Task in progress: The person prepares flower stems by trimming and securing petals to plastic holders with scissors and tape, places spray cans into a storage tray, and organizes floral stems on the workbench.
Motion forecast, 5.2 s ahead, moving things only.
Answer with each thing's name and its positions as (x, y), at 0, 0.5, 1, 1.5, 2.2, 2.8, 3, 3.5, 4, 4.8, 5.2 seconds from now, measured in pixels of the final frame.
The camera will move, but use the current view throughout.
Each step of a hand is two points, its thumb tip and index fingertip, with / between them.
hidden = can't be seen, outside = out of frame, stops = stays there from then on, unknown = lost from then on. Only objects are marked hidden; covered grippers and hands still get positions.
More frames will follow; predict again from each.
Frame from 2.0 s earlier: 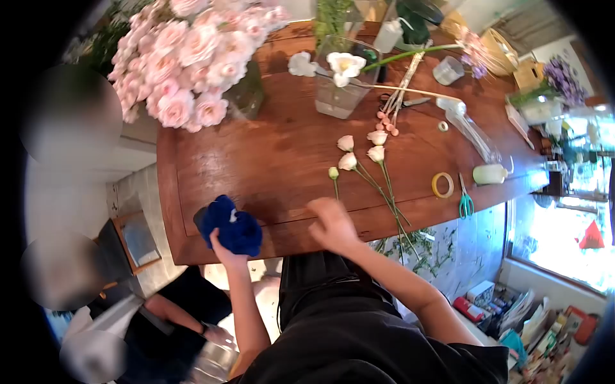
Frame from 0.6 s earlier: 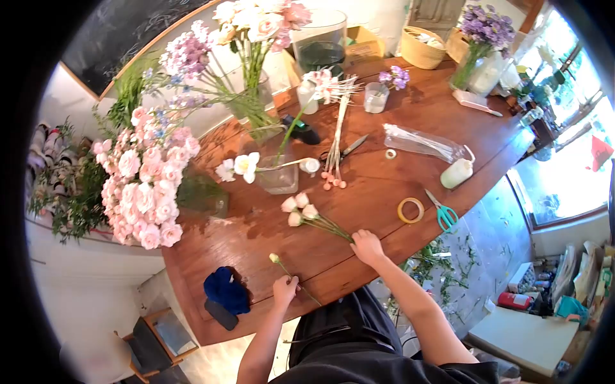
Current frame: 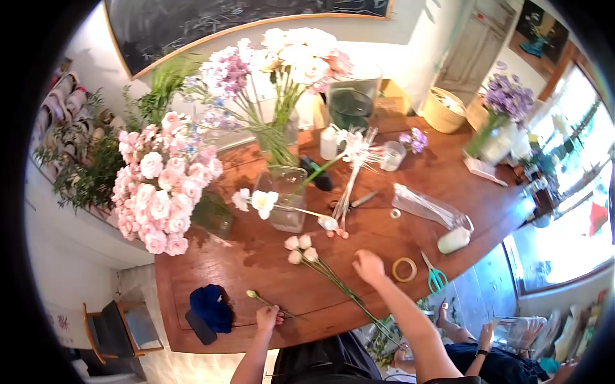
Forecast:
dark blue cloth: (211, 307) (211, 307) (211, 307) (211, 307) (199, 303) (162, 300) (175, 301) stops
bunch of dried pink ball flowers with pale stems: (347, 192) (349, 193) (349, 191) (356, 237) (261, 279) (254, 297) stops
left hand: (276, 305)/(278, 311) (276, 331)/(278, 333) (267, 338)/(268, 340) (251, 341)/(251, 339) (188, 311)/(176, 302) (154, 304)/(143, 295) (174, 307)/(163, 296) (176, 309)/(159, 304) (193, 316)/(200, 317) (159, 341)/(159, 344) (112, 312)/(114, 306)
right hand: (355, 262)/(358, 254) (343, 189)/(345, 186) (344, 188)/(346, 188) (342, 253)/(341, 247) (234, 294)/(235, 291) (217, 300)/(219, 296) (260, 344)/(265, 344) (305, 367)/(309, 368) (309, 363)/(314, 362) (267, 340)/(288, 323) (419, 286)/(448, 264)

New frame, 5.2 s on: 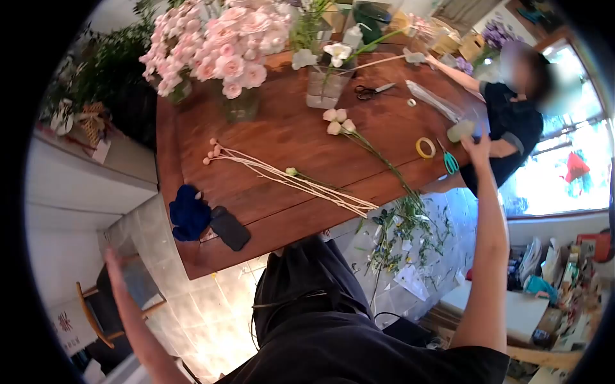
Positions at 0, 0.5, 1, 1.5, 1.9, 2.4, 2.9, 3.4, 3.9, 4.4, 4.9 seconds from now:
left hand: (111, 253)/(112, 246) (98, 272)/(100, 269) (167, 250)/(165, 247) (169, 267)/(165, 263) (166, 278)/(166, 275) (153, 261)/(154, 258) (256, 215)/(245, 194) (176, 276)/(171, 276) (170, 277)/(166, 277) (224, 271)/(231, 272) (242, 204)/(243, 206)
right hand: (461, 138)/(478, 124) (533, 212)/(547, 211) (383, 201)/(393, 189) (233, 269)/(241, 231) (195, 220)/(193, 189) (162, 169)/(167, 168) (286, 222)/(281, 205) (194, 193)/(193, 182) (187, 187)/(187, 183) (314, 257)/(311, 256) (361, 279)/(360, 277)

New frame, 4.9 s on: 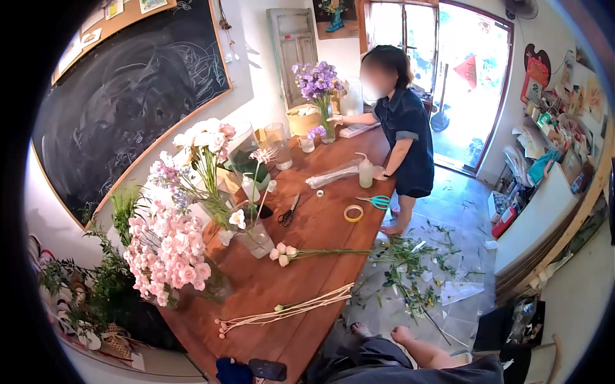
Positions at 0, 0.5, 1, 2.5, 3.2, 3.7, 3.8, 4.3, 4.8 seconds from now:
left hand: (264, 347)/(267, 349) (287, 361)/(290, 362) (307, 383)/(307, 383) (254, 358)/(255, 359) (257, 360)/(258, 362) (299, 374)/(300, 376) (303, 374)/(303, 375) (303, 380)/(305, 382) (306, 383)/outside
right hand: (392, 333)/(392, 332) (382, 330)/(382, 330) (380, 328)/(380, 328) (376, 325)/(376, 324) (374, 320)/(374, 320) (377, 319)/(378, 319) (379, 306)/(380, 305) (430, 137)/(425, 123) (326, 299)/(324, 298)

